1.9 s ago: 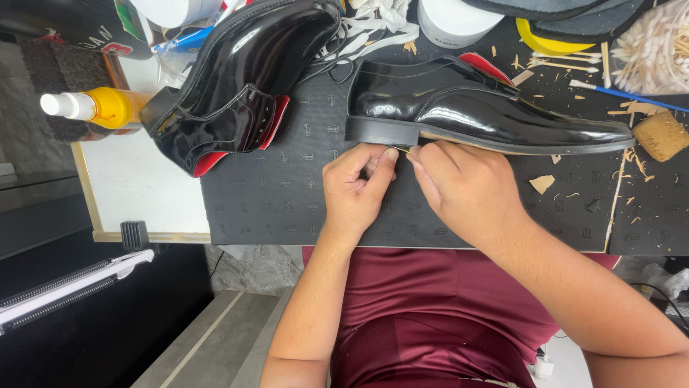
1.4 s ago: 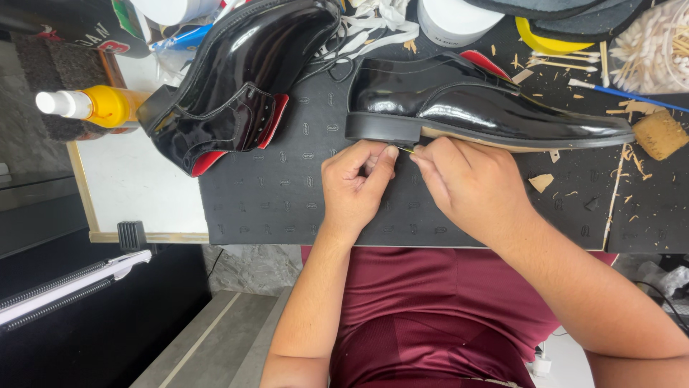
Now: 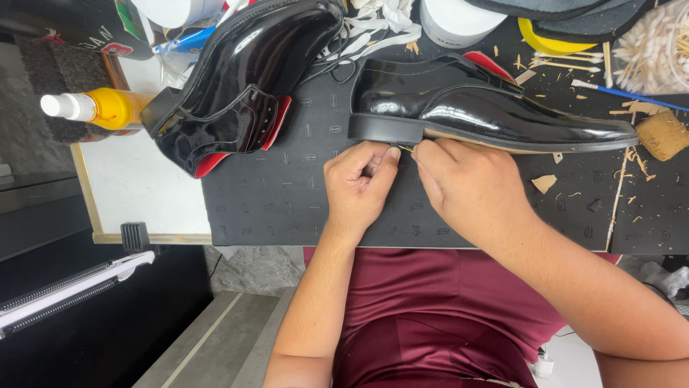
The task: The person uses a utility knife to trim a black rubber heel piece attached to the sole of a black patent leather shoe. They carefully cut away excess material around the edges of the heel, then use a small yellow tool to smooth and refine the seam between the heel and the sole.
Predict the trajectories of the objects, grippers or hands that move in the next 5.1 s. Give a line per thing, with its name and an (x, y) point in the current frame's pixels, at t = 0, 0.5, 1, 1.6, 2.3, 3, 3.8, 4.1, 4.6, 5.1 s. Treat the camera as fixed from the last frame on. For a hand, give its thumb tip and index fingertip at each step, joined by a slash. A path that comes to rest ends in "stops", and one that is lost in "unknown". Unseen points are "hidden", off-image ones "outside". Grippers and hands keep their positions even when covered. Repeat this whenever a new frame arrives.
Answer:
black patent leather shoe: (481, 108) (483, 108) (482, 106) (482, 106) (483, 104) (487, 106) (511, 106) (508, 105) (501, 130) (498, 132)
small yellow utility knife: (407, 150) (408, 149) (417, 150) (409, 148) (416, 149) (413, 148) (458, 142) (486, 141) (460, 178) (454, 176)
left hand: (396, 151)/(396, 156) (397, 151)/(396, 158) (396, 149)/(395, 156) (397, 151)/(398, 157) (399, 151)/(399, 156) (399, 151)/(399, 154) (412, 150)/(419, 131) (411, 134)/(401, 133) (413, 166)/(409, 161) (417, 173)/(412, 170)
right hand: (422, 161)/(424, 154) (417, 159)/(430, 157) (431, 166)/(433, 159) (415, 156)/(431, 156) (431, 159)/(434, 152) (424, 158)/(431, 159) (456, 147)/(464, 145) (490, 141)/(494, 138) (460, 179)/(457, 169) (451, 177)/(441, 161)

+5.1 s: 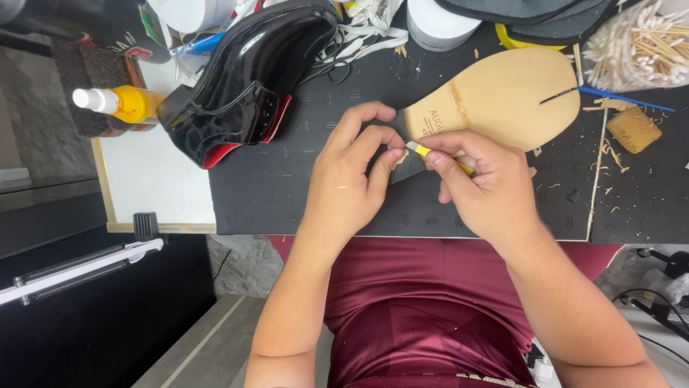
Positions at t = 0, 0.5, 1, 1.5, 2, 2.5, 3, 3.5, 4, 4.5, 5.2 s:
small yellow utility knife: (435, 157) (428, 158) (418, 162) (418, 166) (417, 168) (417, 170) (418, 174) (413, 174) stops
right hand: (432, 158)/(423, 143) (429, 157)/(415, 145) (429, 167)/(426, 164) (431, 173)/(428, 172) (427, 178)/(426, 177) (424, 185)/(413, 171) (429, 190)/(427, 184) (420, 193)/(425, 194) (414, 192)/(422, 193) stops

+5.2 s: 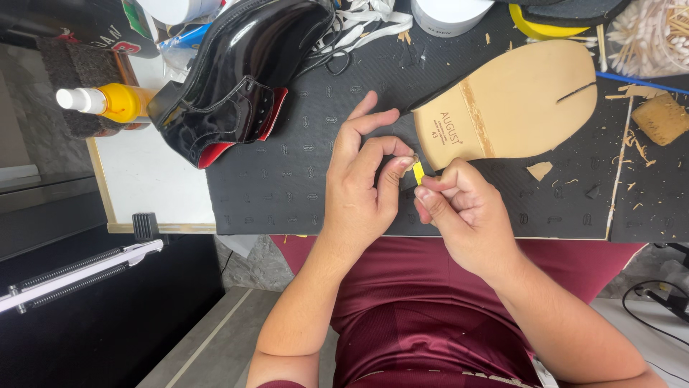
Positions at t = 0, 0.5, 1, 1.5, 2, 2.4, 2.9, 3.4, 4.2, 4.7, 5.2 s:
black patent leather shoe: (481, 110) (480, 109) (480, 111) (487, 127) (467, 119) (481, 86) (492, 85) (502, 88) stops
small yellow utility knife: (419, 174) (417, 174) (417, 176) (469, 186) (638, 58) outside (552, 74) (437, 125) (425, 125) (425, 124) (433, 126)
left hand: (407, 156)/(404, 157) (408, 156)/(403, 157) (408, 156)/(404, 157) (416, 138)/(412, 137) (398, 139)/(395, 132) (417, 112)/(374, 126) (415, 121)/(411, 136) (413, 129)/(415, 130) stops
right hand: (423, 194)/(432, 195) (418, 194)/(426, 195) (418, 198)/(425, 200) (471, 198)/(474, 179) (631, 67)/(644, 78) (684, 23)/outside (648, 72)/(657, 71) (453, 137)/(448, 122) (437, 138)/(441, 132) (439, 141)/(438, 130) (448, 145)/(452, 143)

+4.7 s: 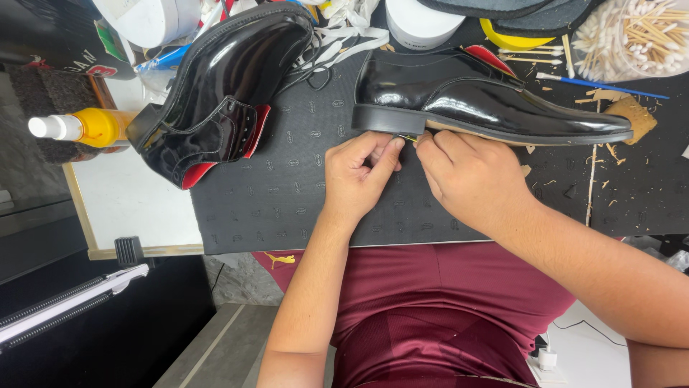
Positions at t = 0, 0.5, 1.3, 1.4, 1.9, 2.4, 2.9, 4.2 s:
small yellow utility knife: (411, 138) (418, 139) (419, 140) (421, 141) (415, 139) (426, 147) (414, 140) (422, 139)
right hand: (425, 154)/(423, 144) (434, 157)/(438, 155) (437, 156)/(439, 153) (438, 156)/(442, 153) (430, 154)/(428, 145) (434, 159)/(444, 156) (424, 154)/(426, 141) (439, 154)/(440, 150)

